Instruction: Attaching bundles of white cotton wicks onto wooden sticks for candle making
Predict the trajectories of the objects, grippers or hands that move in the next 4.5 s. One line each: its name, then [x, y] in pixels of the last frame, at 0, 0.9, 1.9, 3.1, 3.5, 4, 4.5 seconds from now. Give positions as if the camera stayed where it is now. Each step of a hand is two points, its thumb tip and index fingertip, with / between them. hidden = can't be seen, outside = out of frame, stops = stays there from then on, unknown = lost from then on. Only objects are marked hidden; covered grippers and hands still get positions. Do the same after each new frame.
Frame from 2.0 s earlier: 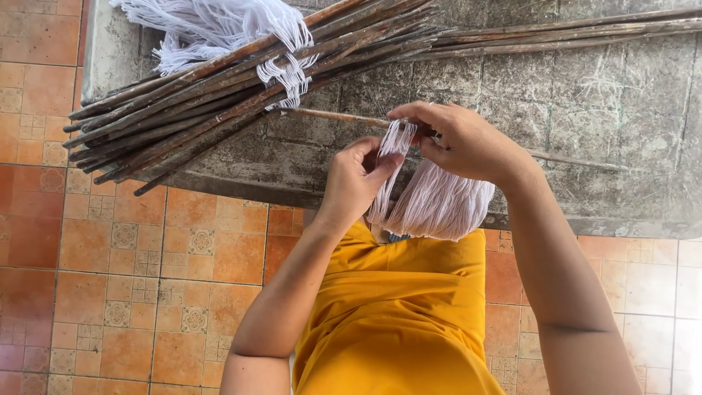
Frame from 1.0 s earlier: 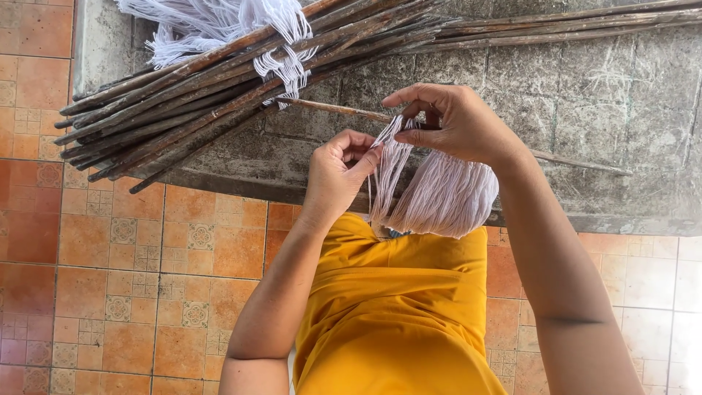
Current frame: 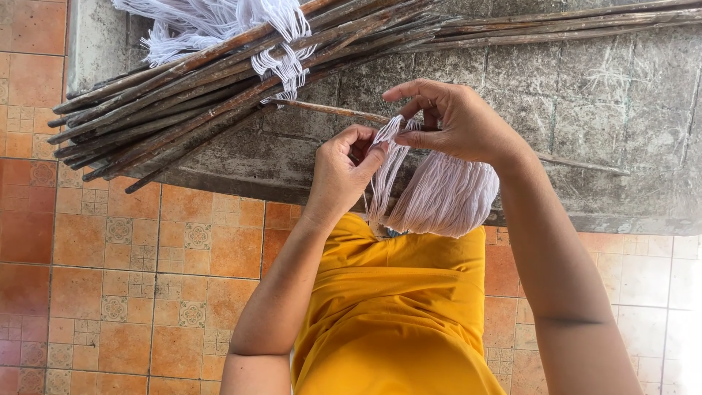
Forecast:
left hand: [388, 148]/[384, 146] [392, 154]/[387, 146] [390, 148]/[384, 137] [390, 141]/[386, 149] [398, 146]/[394, 149] [401, 147]/[401, 140] [391, 149]/[394, 136]

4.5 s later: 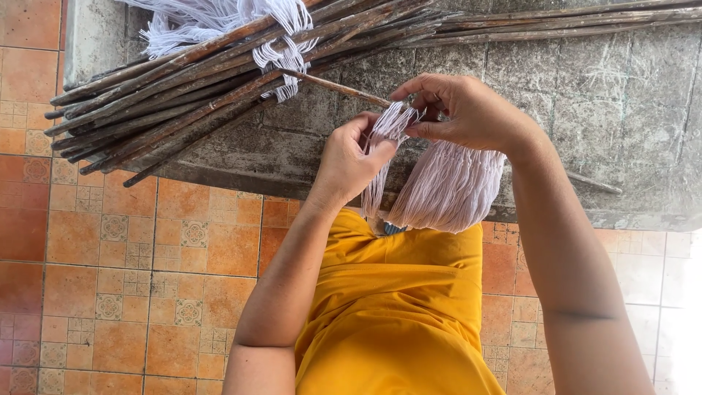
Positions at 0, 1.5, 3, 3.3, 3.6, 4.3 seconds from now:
thin wooden stick: [450, 126] [475, 119] [468, 125] stops
large bundle of white cotton wicks: [454, 187] [481, 192] stops
small bundle of white cotton wicks: [381, 159] [392, 177] [395, 160] stops
left hand: [391, 143]/[395, 130] [367, 274]/[350, 275] [406, 143]/[395, 130] [393, 133]/[398, 139] [397, 137]/[400, 132] [400, 134]/[385, 136]
right hand: [409, 135]/[391, 101] [446, 121]/[423, 95] [409, 126]/[408, 102] [406, 127]/[400, 103] stops

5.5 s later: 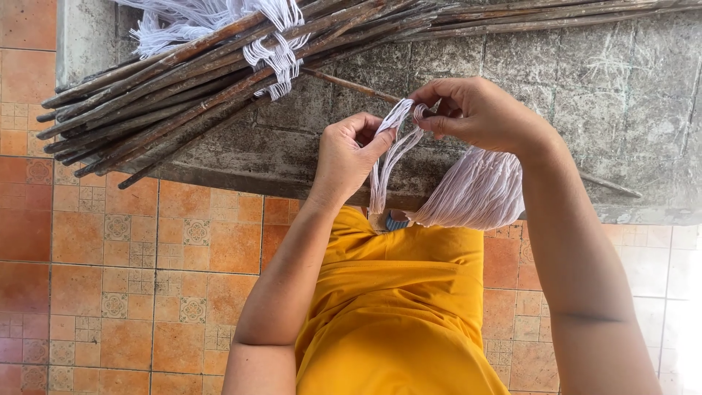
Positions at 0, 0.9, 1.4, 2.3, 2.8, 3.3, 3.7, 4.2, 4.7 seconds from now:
thin wooden stick: [469, 127] [462, 122] [460, 121] [460, 122] [466, 123] [489, 128] [534, 144] [540, 149] [522, 143]
large bundle of white cotton wicks: [478, 190] [476, 190] [475, 189] [474, 188] [480, 188] [492, 188] [518, 195] [521, 199] [509, 197]
small bundle of white cotton wicks: [387, 157] [389, 154] [386, 153] [386, 152] [386, 150] [407, 146] [468, 177] [470, 195] [470, 195]
thin wooden stick: hidden hidden hidden hidden hidden hidden hidden [600, 9] [567, 47]
left hand: [393, 132]/[393, 137] [403, 135]/[398, 137] [399, 133]/[385, 137] [414, 142]/[400, 137] [399, 132]/[394, 147] [406, 159]/[397, 166] [422, 237]/[397, 254] [527, 42]/[533, 27] [539, 67]/[545, 31]
right hand: [421, 127]/[409, 106] [409, 127]/[399, 100] [411, 127]/[397, 97] [406, 126]/[395, 95] [419, 123]/[408, 101] [432, 122]/[430, 109] [473, 134]/[470, 124] [480, 135]/[479, 130] [472, 134]/[478, 135]

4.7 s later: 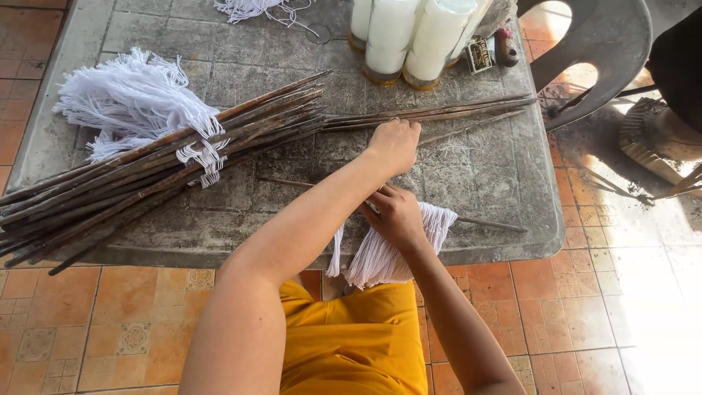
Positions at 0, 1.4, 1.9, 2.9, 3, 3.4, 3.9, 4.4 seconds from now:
thin wooden stick: [395, 204] [383, 198] [334, 218] [352, 214] [356, 213] [350, 210] [365, 241] [361, 188]
large bundle of white cotton wicks: [395, 246] [393, 239] [361, 252] [359, 254] [361, 254] [363, 245] [370, 257] [347, 253]
small bundle of white cotton wicks: [337, 247] [329, 230] [248, 239] [174, 122] [177, 119] hidden hidden hidden
thin wooden stick: [422, 140] [150, 243] [199, 204] [182, 175] [183, 181] hidden hidden hidden
left hand: [411, 154]/[408, 132] [210, 234]/[210, 227] [231, 213]/[217, 175] [207, 154]/[211, 134] [218, 172]/[229, 158] [299, 216]/[304, 196] [327, 240]/[328, 231] [330, 190]/[344, 184]
right hand: [359, 200]/[364, 201] [356, 200]/[345, 190] [313, 228]/[297, 223] [314, 213]/[295, 196] [318, 215]/[302, 197] [377, 216]/[371, 193] [419, 260]/[412, 244] [397, 203]/[391, 187]

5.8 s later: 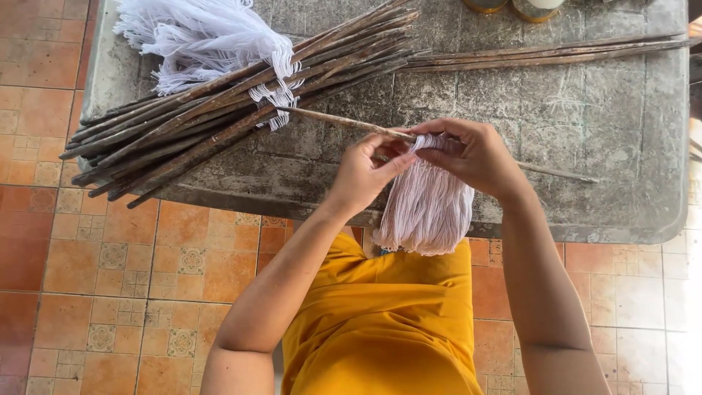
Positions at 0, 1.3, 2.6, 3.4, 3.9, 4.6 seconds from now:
thin wooden stick: [439, 143] [445, 158] [440, 149] stops
left hand: [413, 164]/[408, 146] [376, 234]/[403, 228] [385, 171]/[380, 163] [388, 166]/[385, 155] [387, 163]/[388, 162] [384, 160]/[383, 163]
right hand: [421, 159]/[417, 139] [423, 167]/[409, 151] [389, 155]/[389, 124] [389, 155]/[388, 122] [391, 155]/[387, 123] [399, 155]/[391, 122]

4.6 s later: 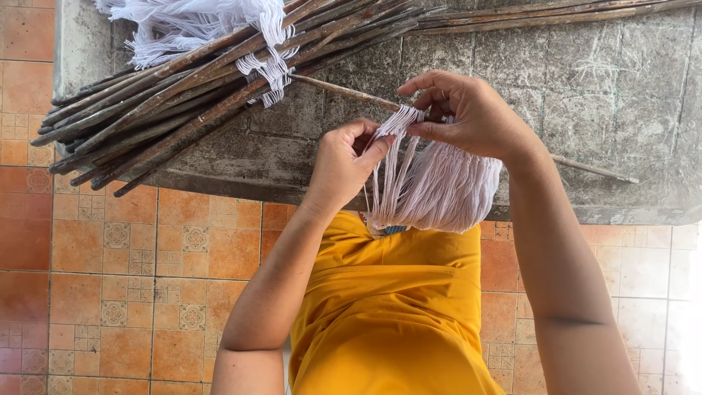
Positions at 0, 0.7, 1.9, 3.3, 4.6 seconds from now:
left hand: [393, 139]/[391, 143] [388, 143]/[379, 139] [388, 141]/[375, 142] [399, 143]/[394, 143] [384, 135]/[387, 137]

